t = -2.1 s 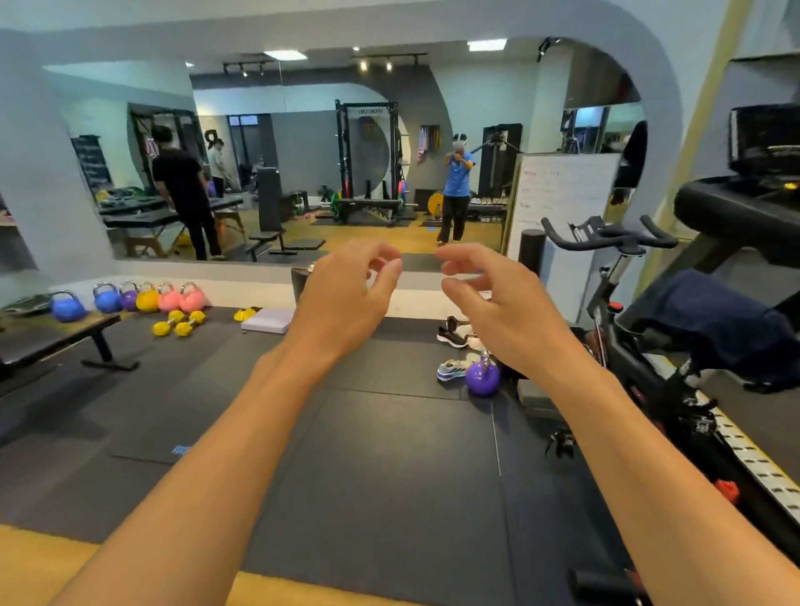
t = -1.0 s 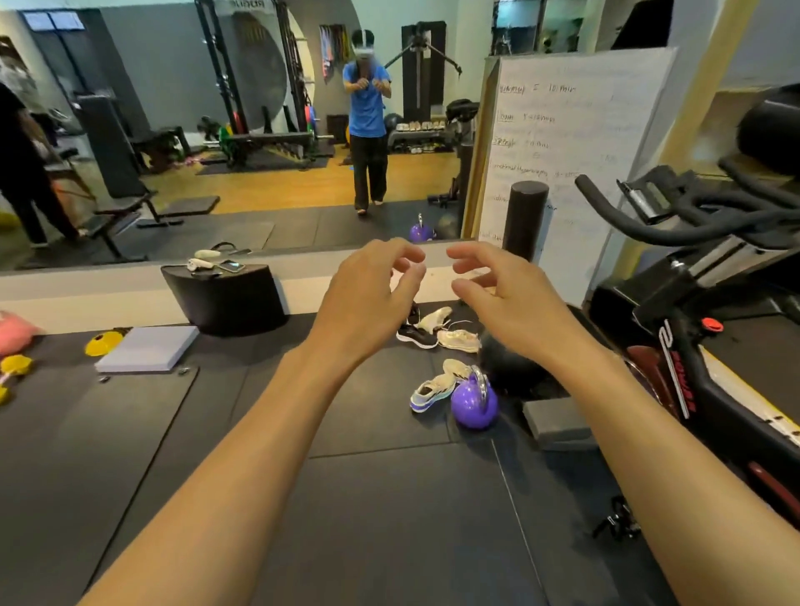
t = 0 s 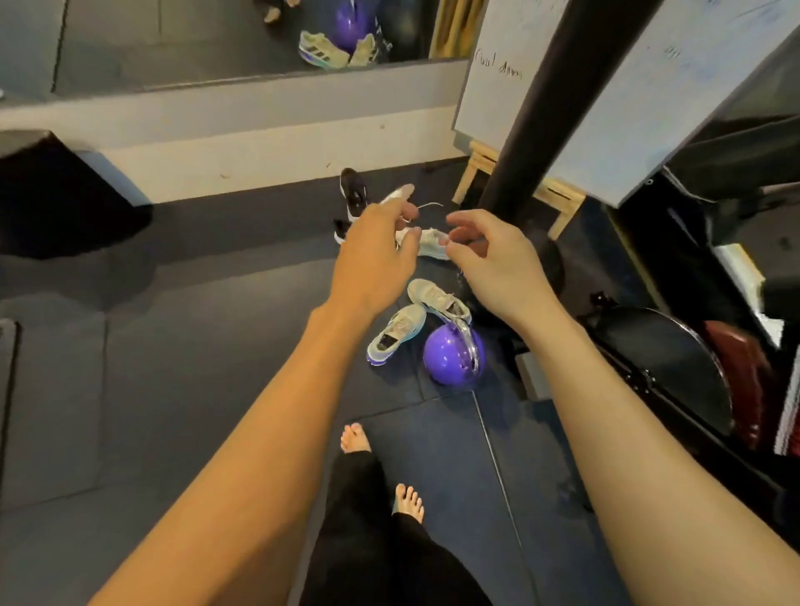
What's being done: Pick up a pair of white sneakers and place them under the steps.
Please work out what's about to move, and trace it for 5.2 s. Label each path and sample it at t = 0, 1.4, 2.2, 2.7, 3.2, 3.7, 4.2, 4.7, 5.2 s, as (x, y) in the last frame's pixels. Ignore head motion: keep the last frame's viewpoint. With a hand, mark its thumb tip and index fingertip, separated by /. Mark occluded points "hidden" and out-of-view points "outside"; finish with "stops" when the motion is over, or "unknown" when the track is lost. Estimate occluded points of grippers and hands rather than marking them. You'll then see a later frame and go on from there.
white sneaker with blue heel: (396, 334) (398, 327) (326, 348) (331, 347) (231, 255) outside hidden hidden hidden
white sneaker with blue heel: (439, 301) (429, 298) (353, 326) (351, 331) (265, 220) hidden hidden hidden hidden
left hand: (416, 228)/(417, 210) (384, 349)/(384, 346) (340, 360)/(331, 366) (337, 357)/(331, 356) (222, 240)/(215, 220) unknown
right hand: (445, 233)/(442, 211) (437, 313)/(437, 309) (361, 344)/(367, 335) (352, 337)/(351, 326) (243, 218)/(248, 199) unknown

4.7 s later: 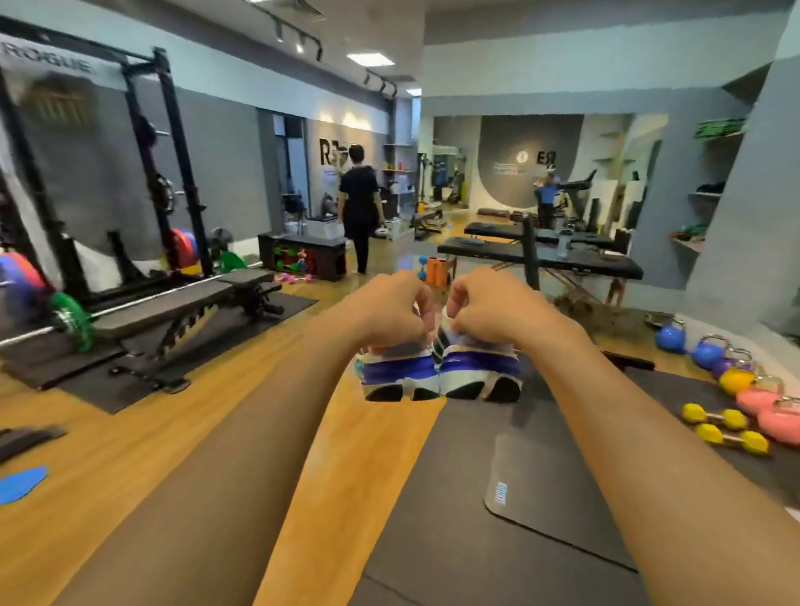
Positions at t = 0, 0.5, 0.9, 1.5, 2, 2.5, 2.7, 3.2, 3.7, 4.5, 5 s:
white sneaker with blue heel: (398, 367) (149, 381) outside outside outside outside outside outside outside outside outside
white sneaker with blue heel: (480, 366) (210, 338) outside outside outside outside outside outside outside outside outside
left hand: (424, 334)/(431, 330) (165, 333)/(168, 308) outside outside outside outside outside outside outside outside outside
right hand: (454, 321)/(448, 316) (164, 310)/(159, 302) outside outside outside outside outside outside outside outside outside

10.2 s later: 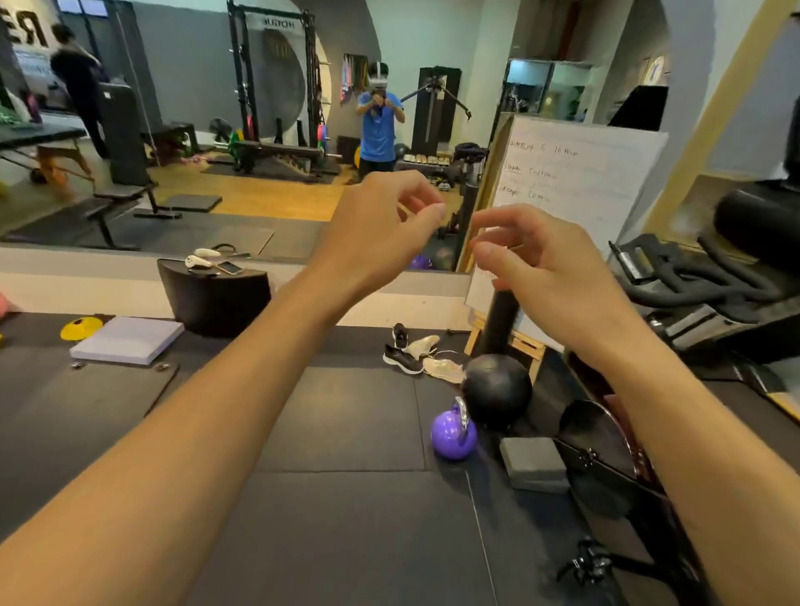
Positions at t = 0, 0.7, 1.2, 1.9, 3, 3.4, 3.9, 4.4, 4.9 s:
white iridescent sneaker: (444, 370) (444, 370) (444, 370) (444, 370) (441, 361) (442, 344) (438, 356) (433, 353) (441, 356)
left hand: (445, 199)/(448, 205) (394, 168)/(397, 171) (407, 180)/(410, 184) (420, 261)/(422, 262) (434, 358)/(432, 361) (442, 355)/(440, 351) (425, 356)/(427, 355) (425, 350)/(427, 351) (420, 353)/(422, 351)
right hand: (476, 239)/(467, 213) (402, 181)/(401, 173) (408, 182)/(409, 179) (429, 262)/(430, 261) (439, 359)/(449, 357) (440, 349)/(451, 351) (435, 362)/(446, 355) (426, 358)/(433, 352) (435, 364)/(440, 359)

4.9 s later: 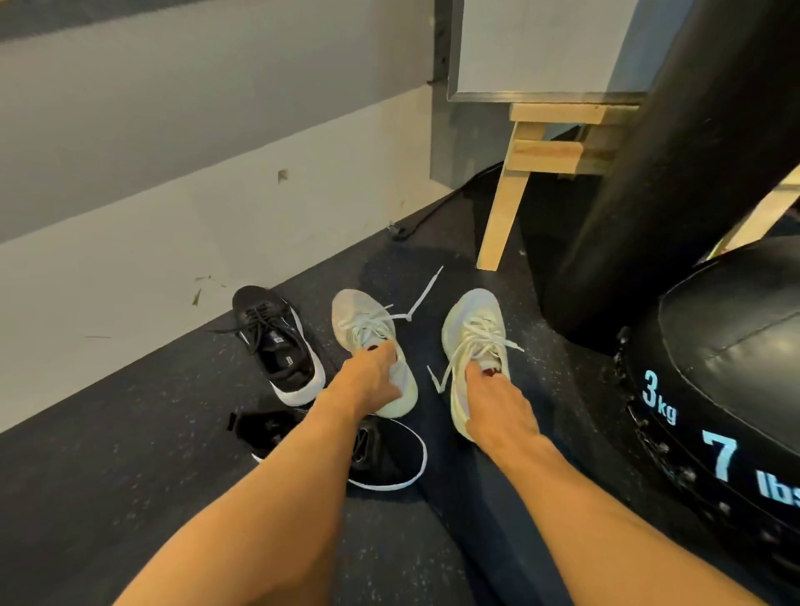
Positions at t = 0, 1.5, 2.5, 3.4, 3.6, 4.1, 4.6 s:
white iridescent sneaker: (372, 346) (413, 352) hidden hidden hidden hidden hidden
left hand: (390, 386)/(387, 367) (437, 398)/(433, 390) unknown
right hand: (474, 402)/(474, 366) (475, 410)/(491, 374) unknown

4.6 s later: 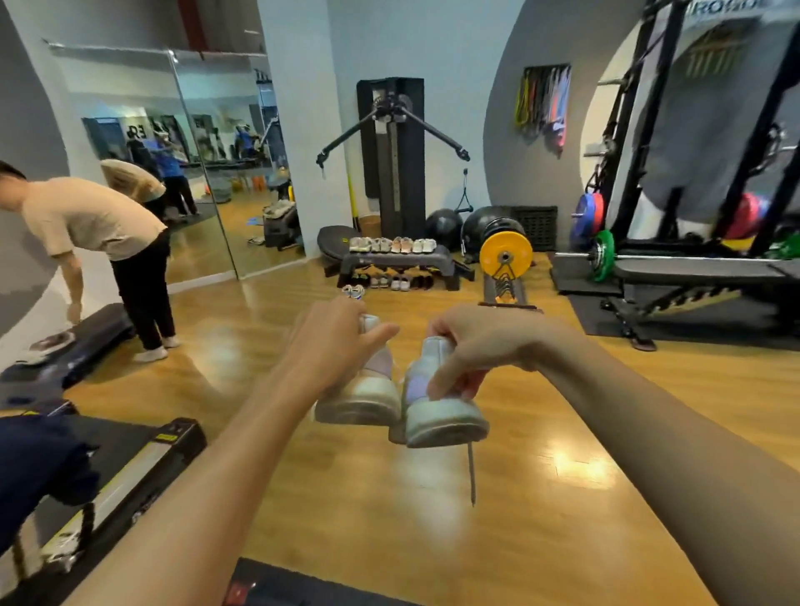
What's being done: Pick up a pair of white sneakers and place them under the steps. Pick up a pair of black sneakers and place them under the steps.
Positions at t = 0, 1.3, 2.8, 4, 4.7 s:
white iridescent sneaker: (360, 381) (368, 193) (361, 202) (365, 270) (366, 259)
white iridescent sneaker: (441, 400) (389, 209) (376, 225) (375, 286) (375, 275)
left hand: (399, 318)/(357, 339) (376, 209)/(366, 201) (362, 235)/(363, 230) (362, 294)/(365, 293) (367, 281)/(367, 282)
right hand: (432, 394)/(430, 362) (388, 211)/(383, 201) (375, 233)/(376, 229) (374, 295)/(373, 292) (368, 278)/(368, 279)

